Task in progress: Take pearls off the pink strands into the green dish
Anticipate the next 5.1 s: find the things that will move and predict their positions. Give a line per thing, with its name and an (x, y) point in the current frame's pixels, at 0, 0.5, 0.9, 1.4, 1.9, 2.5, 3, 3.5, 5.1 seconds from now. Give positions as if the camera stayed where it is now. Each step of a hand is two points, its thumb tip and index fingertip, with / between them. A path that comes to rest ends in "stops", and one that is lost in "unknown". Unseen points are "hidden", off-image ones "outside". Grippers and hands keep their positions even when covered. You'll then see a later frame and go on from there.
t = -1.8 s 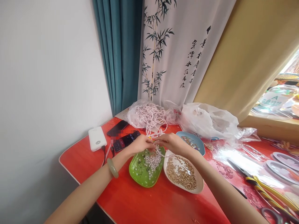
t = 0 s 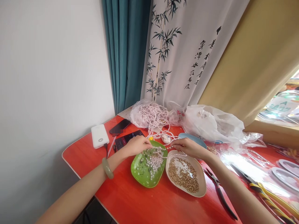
pink pearl strand: (164, 147) (165, 146) (166, 146) (169, 155) (171, 143) (180, 139) (176, 138) (164, 143) (167, 132)
left hand: (153, 148)/(152, 150) (158, 149)/(160, 149) (158, 150)/(160, 150) (157, 150)/(158, 150) (157, 145)/(161, 141) (167, 128)/(168, 133) (165, 127)/(165, 126) (168, 132)/(166, 132) (165, 118)/(167, 120)
right hand: (174, 147)/(170, 149) (174, 146)/(168, 147) (171, 145)/(169, 150) (175, 144)/(175, 150) (174, 142)/(171, 144) (151, 159)/(152, 162) (159, 161)/(153, 162) (168, 129)/(164, 134) (166, 127)/(167, 135)

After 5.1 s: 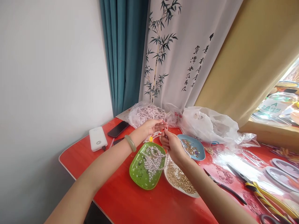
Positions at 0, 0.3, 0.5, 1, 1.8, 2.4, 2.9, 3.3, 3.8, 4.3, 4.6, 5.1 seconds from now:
pink pearl strand: (165, 134) (166, 141) (166, 147) (174, 145) (173, 149) (176, 152) (178, 154) (180, 155) (180, 158) (181, 158) stops
green dish: (148, 166) (148, 166) (148, 166) (148, 166) (154, 170) (163, 178) stops
white dish of gold beads: (182, 175) (182, 175) (182, 175) (182, 175) (190, 180) (199, 186) stops
left hand: (163, 120)/(165, 122) (159, 116)/(161, 116) (160, 116)/(163, 120) (133, 149)/(136, 148) (146, 151)/(145, 153) (145, 156)/(145, 145) (150, 153)/(151, 154) (142, 151)/(144, 153) (152, 161)/(154, 161) (161, 181)/(161, 184) (156, 181)/(157, 183) (178, 183)/(177, 185)
right hand: (163, 129)/(165, 136) (166, 131)/(167, 140) (169, 133)/(170, 142) (176, 132)/(177, 140) (176, 132)/(177, 140) (177, 133)/(179, 141) (179, 133)/(180, 141) (181, 134)/(182, 142) (181, 135)/(182, 142) (183, 135)/(184, 142) stops

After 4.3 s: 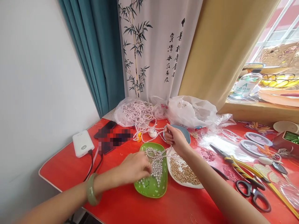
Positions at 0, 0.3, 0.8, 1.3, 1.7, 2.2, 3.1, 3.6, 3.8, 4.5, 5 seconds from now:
pink pearl strand: (166, 147) (167, 148) (167, 147) (168, 148) (168, 149) (168, 150) (167, 149) (165, 150) (164, 150) (175, 142) (164, 130)
left hand: (149, 172)/(150, 175) (146, 173)/(147, 175) (165, 171)/(164, 172) (169, 187)/(168, 186) (166, 185)/(165, 186) (168, 179)/(168, 181) (164, 124)/(164, 131) (165, 121)/(165, 123) (161, 117)/(159, 119) (157, 119)/(161, 125) (152, 107)/(152, 109)
right hand: (165, 125)/(167, 131) (166, 125)/(167, 133) (167, 125)/(168, 133) (168, 126)/(168, 133) (168, 126)/(169, 133) (168, 126)/(169, 133) (168, 125)/(168, 132) (163, 127)/(165, 136) (162, 127)/(162, 137) (158, 130)/(159, 139) (155, 137)/(155, 147)

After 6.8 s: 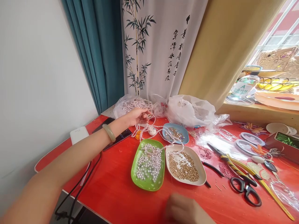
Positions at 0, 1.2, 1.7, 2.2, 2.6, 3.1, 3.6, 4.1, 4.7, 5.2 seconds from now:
pink pearl strand: (168, 133) (161, 129) (153, 118) (152, 111) (152, 109) (151, 111) (159, 108) (153, 113) (158, 105) (166, 115)
left hand: (148, 110)/(150, 113) (161, 52)/(165, 61) (150, 61)/(152, 66) (143, 44)/(148, 53) (133, 64)/(138, 68) (156, 34)/(161, 41) outside (152, 6)/(158, 22) outside/(174, 11) (165, 155)/(163, 161)

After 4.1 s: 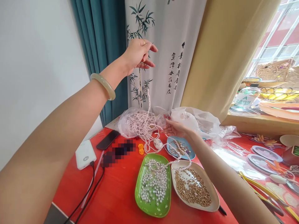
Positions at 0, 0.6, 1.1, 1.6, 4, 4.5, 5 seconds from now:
pink pearl strand: (156, 128) (161, 119) (169, 129) (165, 130) (181, 149) (180, 153) (188, 159)
left hand: (152, 42)/(158, 52) (161, 35)/(171, 48) (170, 173)/(168, 180) (165, 175)/(163, 183) unknown
right hand: (167, 119)/(163, 127) (163, 115)/(161, 113) (172, 92)/(172, 90) (170, 93)/(169, 96) (180, 125)/(177, 140) (191, 124)/(190, 144) (224, 124)/(225, 155)

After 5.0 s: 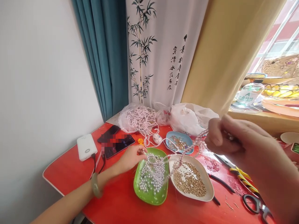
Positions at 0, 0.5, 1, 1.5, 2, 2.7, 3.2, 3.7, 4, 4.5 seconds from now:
pink pearl strand: (185, 151) (176, 160) (168, 167) (169, 161) (170, 157) (191, 140) (193, 144) (182, 152) (173, 158) (170, 145)
left hand: (147, 157)/(148, 154) (158, 153)/(160, 149) (174, 143)/(174, 144) (171, 141)/(171, 145) (172, 143)/(172, 149) (172, 157)/(175, 158) (172, 159)/(176, 161) (175, 159)/(179, 161) (177, 148)/(180, 153) (174, 146)/(176, 151)
right hand: (219, 116)/(218, 145) (173, 134)/(171, 146) (171, 138)/(167, 141) (176, 141)/(176, 149) (173, 132)/(181, 142) (223, 109)/(225, 121) (231, 109)/(238, 122) (191, 130)/(199, 144) (172, 143)/(180, 146) (175, 129)/(176, 131)

